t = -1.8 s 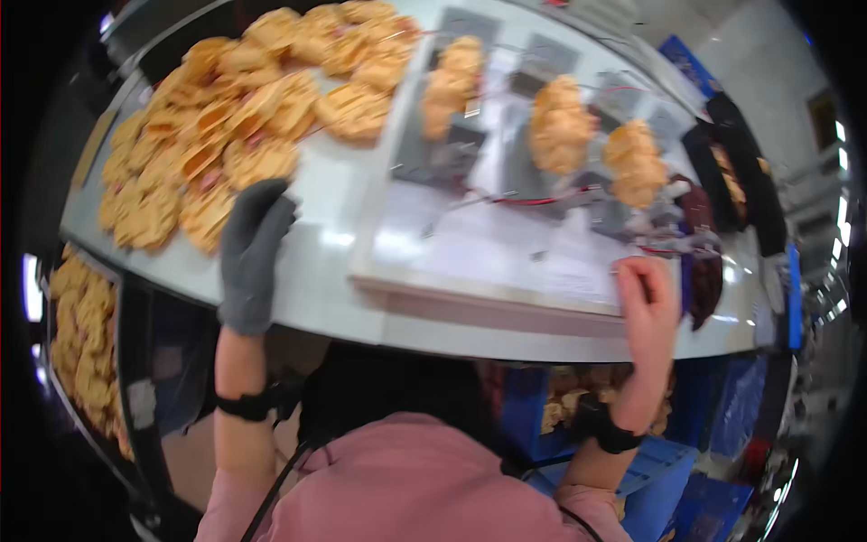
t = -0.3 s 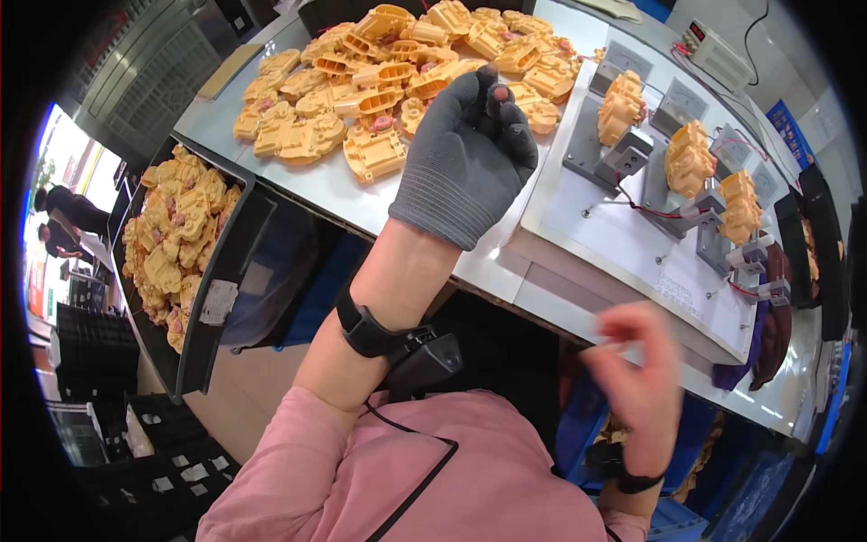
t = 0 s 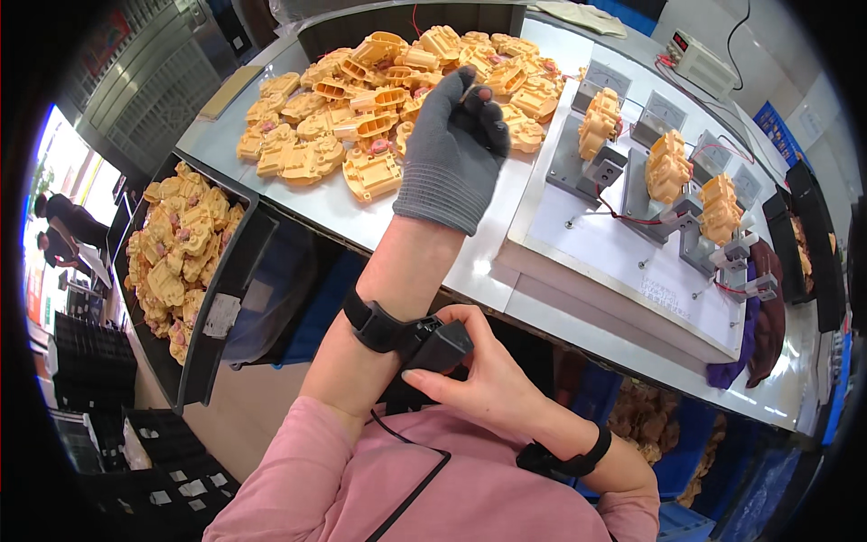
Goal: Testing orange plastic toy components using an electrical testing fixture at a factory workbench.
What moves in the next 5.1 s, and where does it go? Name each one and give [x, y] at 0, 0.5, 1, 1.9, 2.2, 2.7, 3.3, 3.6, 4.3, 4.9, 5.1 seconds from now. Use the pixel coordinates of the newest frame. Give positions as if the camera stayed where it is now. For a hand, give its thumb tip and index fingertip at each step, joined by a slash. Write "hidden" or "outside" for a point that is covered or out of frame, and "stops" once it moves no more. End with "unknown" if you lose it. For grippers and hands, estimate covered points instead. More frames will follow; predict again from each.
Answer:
left hand: [454, 76]/[467, 71] [535, 128]/[542, 102] [493, 92]/[491, 73] [508, 140]/[516, 125] [540, 150]/[550, 145] [597, 193]/[596, 186] [579, 244]/[580, 238] [568, 282]/[570, 286] unknown
right hand: [407, 382]/[432, 321] [409, 373]/[427, 331] [422, 374]/[437, 327] [720, 260]/[710, 244] [718, 264]/[713, 248] [715, 262]/[709, 251] [423, 336]/[398, 312] [446, 307]/[417, 282] [389, 378]/[387, 373] [420, 409]/[431, 417] [405, 405]/[409, 404]

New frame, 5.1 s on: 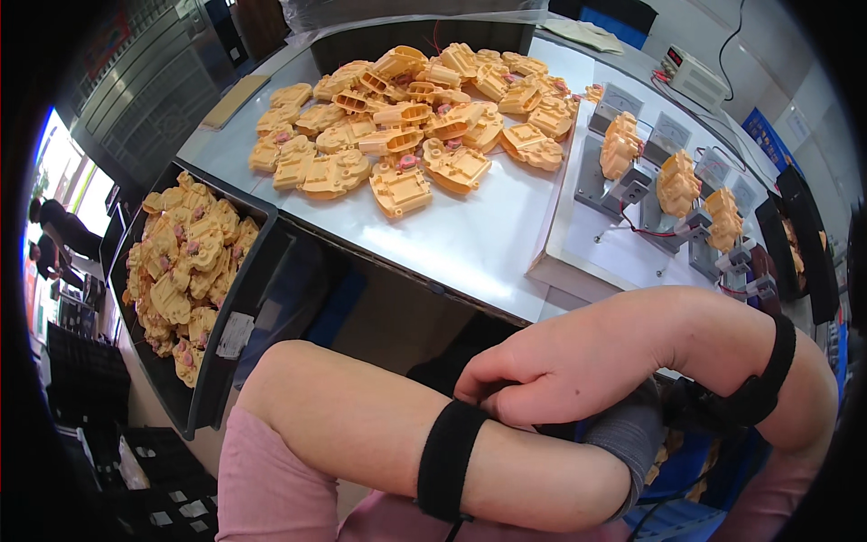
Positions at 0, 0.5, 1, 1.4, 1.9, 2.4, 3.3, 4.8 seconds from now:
right hand: [479, 416]/[466, 417] [487, 445]/[481, 447] [558, 299]/[547, 284] [524, 366]/[503, 350] [526, 392]/[505, 380] [494, 427]/[509, 409] [503, 455]/[511, 441] [514, 354]/[471, 335]

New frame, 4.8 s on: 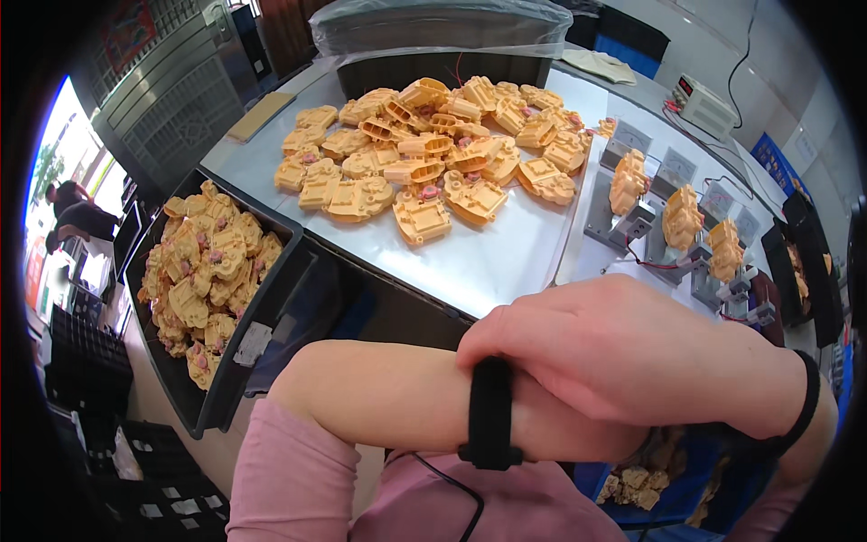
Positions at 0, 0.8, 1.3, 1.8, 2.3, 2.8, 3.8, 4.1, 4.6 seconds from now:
left hand: [625, 422]/[634, 413] [573, 134]/[573, 124] [542, 132]/[545, 114] [521, 133]/[521, 116] [643, 446]/[654, 377] [653, 444]/[657, 429] [569, 209]/[574, 209] [583, 229]/[586, 228] [588, 277]/[582, 264]
right hand: [523, 372]/[485, 354] [445, 365]/[466, 313] [446, 354]/[461, 321] [635, 293]/[618, 264] [788, 304]/[782, 291] [758, 281]/[766, 271] [713, 331]/[712, 329] [712, 332]/[712, 327] [702, 334]/[703, 329]

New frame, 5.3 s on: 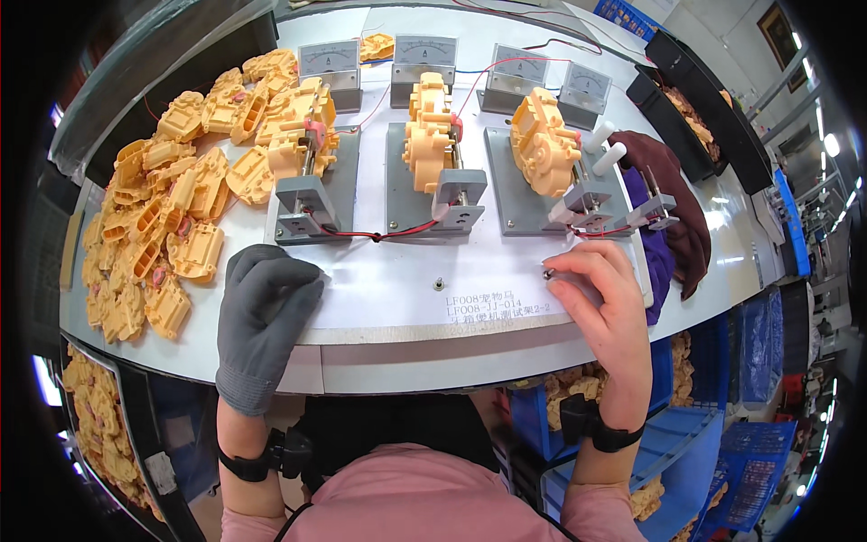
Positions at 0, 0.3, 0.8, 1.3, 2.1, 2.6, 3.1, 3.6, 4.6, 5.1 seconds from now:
right hand: [555, 287]/[556, 267] [556, 286]/[556, 270] [453, 291]/[451, 274] [453, 291]/[452, 278] [453, 294]/[453, 272] [451, 294]/[451, 275] [446, 284]/[449, 278] [567, 271]/[567, 257] [562, 273]/[561, 263] [574, 262]/[572, 251]

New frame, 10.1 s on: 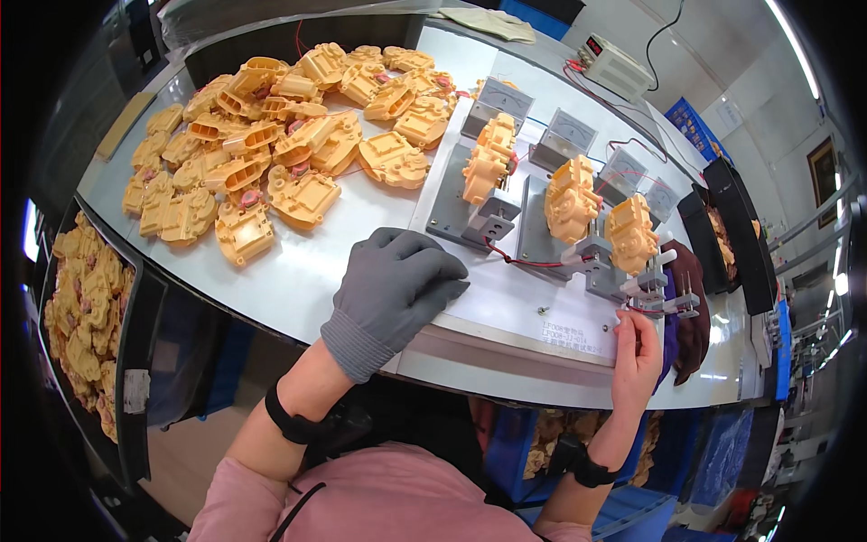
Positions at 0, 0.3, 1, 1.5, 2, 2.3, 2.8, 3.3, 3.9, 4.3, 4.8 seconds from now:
orange plastic toy gearbox: [489, 157] [489, 157] [489, 157] [489, 157] [489, 157] [487, 152] [478, 139] [591, 375] hidden hidden hidden
left hand: [455, 288]/[450, 273] [462, 288]/[454, 274] [453, 285]/[450, 273] [457, 277]/[449, 268] [454, 248]/[451, 220] [531, 151]/[474, 110] [495, 157]/[477, 99] [557, 413]/[631, 338] [402, 301]/[415, 265] [422, 301]/[435, 269] [427, 307]/[434, 264]
right hand: [625, 321]/[621, 317] [627, 320]/[621, 315] [626, 320]/[622, 315] [627, 319]/[622, 314] [624, 319]/[618, 308] [480, 253]/[502, 204] [452, 257]/[473, 221] [585, 396]/[602, 327] outside [681, 440]/[679, 437] [540, 311]/[543, 305]

